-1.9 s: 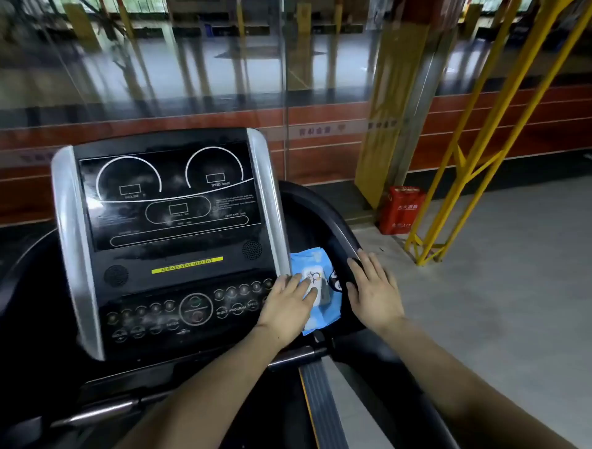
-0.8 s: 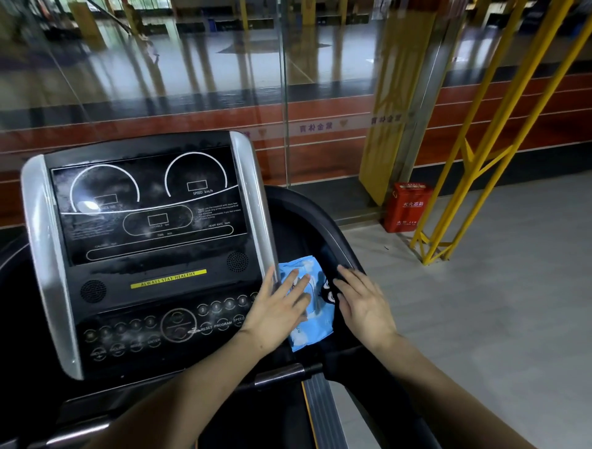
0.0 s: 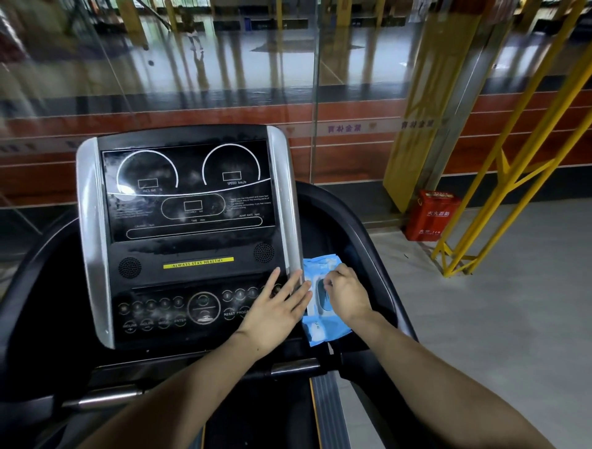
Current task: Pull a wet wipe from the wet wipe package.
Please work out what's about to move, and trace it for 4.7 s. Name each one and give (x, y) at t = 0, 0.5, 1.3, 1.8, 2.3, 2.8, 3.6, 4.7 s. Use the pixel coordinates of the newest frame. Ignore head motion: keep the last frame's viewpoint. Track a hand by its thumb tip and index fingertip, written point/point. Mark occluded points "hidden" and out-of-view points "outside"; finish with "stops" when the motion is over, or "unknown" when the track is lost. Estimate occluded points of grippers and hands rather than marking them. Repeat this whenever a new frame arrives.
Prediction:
white wet wipe: hidden hidden hidden hidden hidden (332, 288) (391, 325) (376, 300)
left hand: (288, 309)/(309, 284) (285, 309)/(309, 284) (289, 313)/(304, 283) (291, 314)/(305, 284) (292, 315)/(306, 284) (292, 313)/(307, 284) (291, 315)/(308, 284) (316, 312)/(326, 290)
right hand: (332, 284)/(328, 288) (332, 306)/(333, 302) (336, 293)/(332, 294) (332, 299)/(337, 301) (333, 288)/(335, 295) (353, 271)/(351, 275) (326, 289)/(331, 289) (379, 268)/(371, 262)

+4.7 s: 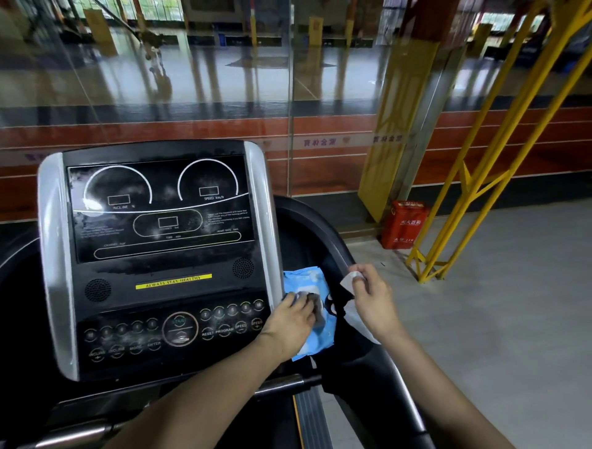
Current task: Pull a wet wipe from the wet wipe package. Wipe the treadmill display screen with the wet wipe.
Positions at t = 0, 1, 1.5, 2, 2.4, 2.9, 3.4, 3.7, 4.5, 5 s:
white wet wipe: (356, 310) (245, 274) (114, 266) (67, 251) (86, 213) (79, 200) (79, 178) (78, 175) (77, 192) (90, 212)
blue wet wipe package with flip lid: (311, 311) (290, 300) stops
left hand: (298, 326)/(307, 303) (231, 277)/(228, 269) (106, 235)/(106, 234) (67, 205)/(64, 208) (64, 201)/(61, 193) (61, 214)/(69, 186) (50, 222)/(52, 198) (63, 220)/(56, 190) (66, 227)/(52, 190) (60, 225)/(56, 192)
right hand: (358, 278)/(350, 273) (243, 228)/(249, 227) (145, 221)/(132, 219) (74, 241)/(83, 228) (100, 197)/(95, 193) (79, 185)/(70, 180) (78, 191)/(82, 180) (90, 180)/(80, 170) (98, 202)/(82, 196) (116, 219)/(91, 211)

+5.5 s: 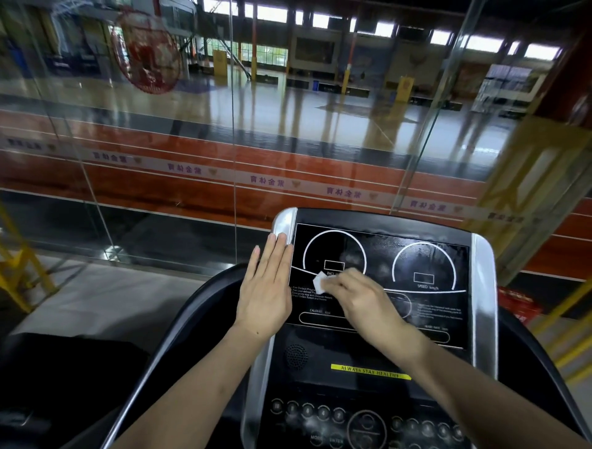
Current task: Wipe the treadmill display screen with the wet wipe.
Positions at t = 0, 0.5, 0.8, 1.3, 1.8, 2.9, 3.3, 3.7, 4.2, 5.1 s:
white wet wipe: (321, 282) (333, 265) (341, 276) (353, 284) (367, 279) (397, 241) (402, 245) (406, 257) (426, 247) (454, 249)
left hand: (279, 280)/(284, 244) (292, 271)/(291, 241) (293, 273)/(291, 242) (304, 267)/(297, 238) (333, 269)/(328, 240) (369, 266)/(366, 238) (373, 263)/(368, 236) (381, 258)/(376, 233) (392, 255)/(391, 231) (426, 264)/(422, 242)
right hand: (344, 293)/(325, 284) (351, 275)/(337, 266) (361, 290)/(346, 278) (375, 298)/(357, 288) (385, 291)/(371, 283) (415, 257)/(405, 248) (415, 259)/(407, 251) (422, 271)/(411, 261) (440, 263)/(430, 255) (465, 264)/(454, 259)

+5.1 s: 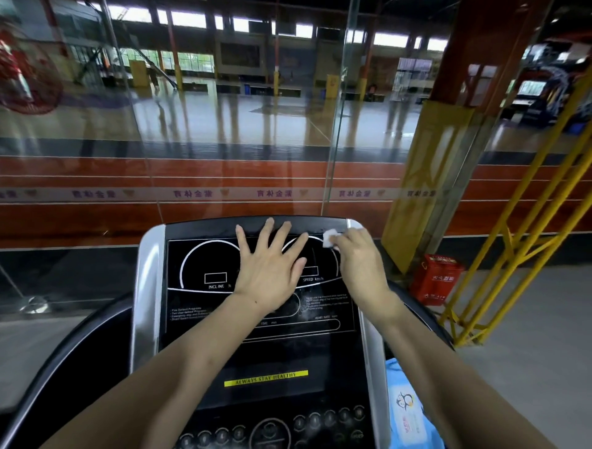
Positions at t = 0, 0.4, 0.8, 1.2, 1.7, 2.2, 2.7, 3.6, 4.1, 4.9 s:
white wet wipe: (330, 238) (335, 254) (331, 278) (329, 276) (329, 269) (321, 264) (312, 262) (294, 297) (282, 298) (257, 330)
left hand: (302, 258)/(302, 236) (299, 257)/(296, 231) (293, 261)/(293, 233) (289, 270)/(289, 238) (292, 274)/(291, 244) (280, 268)/(280, 239) (276, 275)/(280, 245) (256, 289)/(259, 255) (240, 301)/(244, 266) (211, 314)/(215, 278)
right hand: (341, 250)/(333, 246) (351, 272)/(337, 257) (347, 292)/(332, 281) (348, 280)/(335, 275) (344, 274)/(333, 271) (334, 270)/(324, 266) (327, 270)/(316, 264) (312, 300)/(294, 297) (301, 303)/(282, 298) (275, 331)/(257, 333)

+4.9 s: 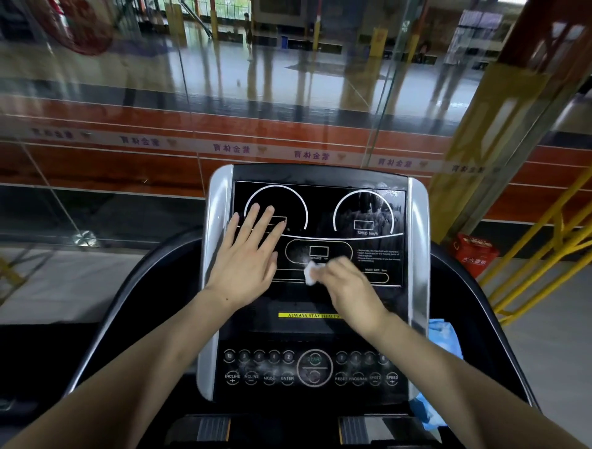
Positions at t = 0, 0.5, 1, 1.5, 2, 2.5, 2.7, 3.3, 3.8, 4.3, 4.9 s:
white wet wipe: (312, 273) (303, 278) (293, 277) (277, 272) (258, 263) (240, 250) (239, 208) (235, 214) (250, 186) (267, 204) (264, 199)
left hand: (273, 252)/(277, 221) (258, 258)/(263, 228) (250, 258)/(255, 226) (236, 262)/(237, 229) (215, 263)/(217, 230) (208, 265)/(209, 230) (208, 266)/(209, 231) (207, 265)/(209, 231) (208, 265)/(208, 229) (219, 229)/(217, 196) (222, 230)/(219, 193)
right hand: (328, 277)/(313, 275) (320, 284)/(303, 282) (307, 281)/(292, 278) (292, 271)/(277, 270) (274, 261)/(259, 262) (259, 249)/(242, 250) (256, 215)/(245, 213) (251, 223)/(240, 218) (265, 200)/(255, 193) (279, 224)/(267, 194) (272, 205)/(269, 194)

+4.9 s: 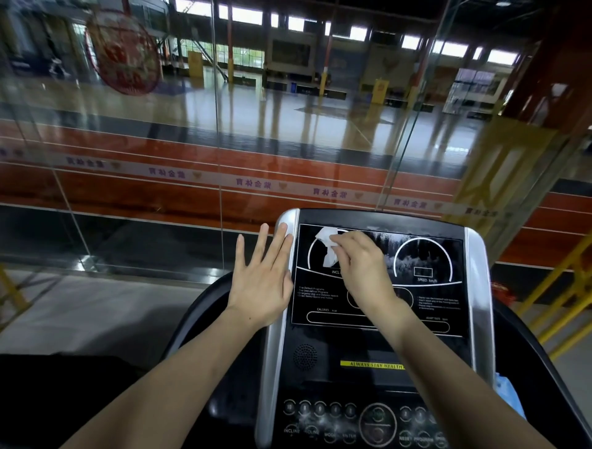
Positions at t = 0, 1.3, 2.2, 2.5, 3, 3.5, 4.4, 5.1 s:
white wet wipe: (328, 243) (305, 234) (392, 246) (443, 249) (442, 260) (347, 249) (415, 275) (381, 281)
left hand: (287, 271)/(285, 234) (284, 274)/(285, 235) (318, 278)/(314, 242) (368, 278)/(365, 244) (376, 285)/(371, 252) (294, 290)/(287, 254) (367, 296)/(366, 260) (327, 307)/(325, 271)
right hand: (336, 248)/(333, 238) (309, 249)/(306, 232) (403, 254)/(394, 239) (453, 262)/(446, 243) (449, 273)/(446, 255) (351, 265)/(348, 245) (424, 289)/(417, 269) (387, 292)/(383, 276)

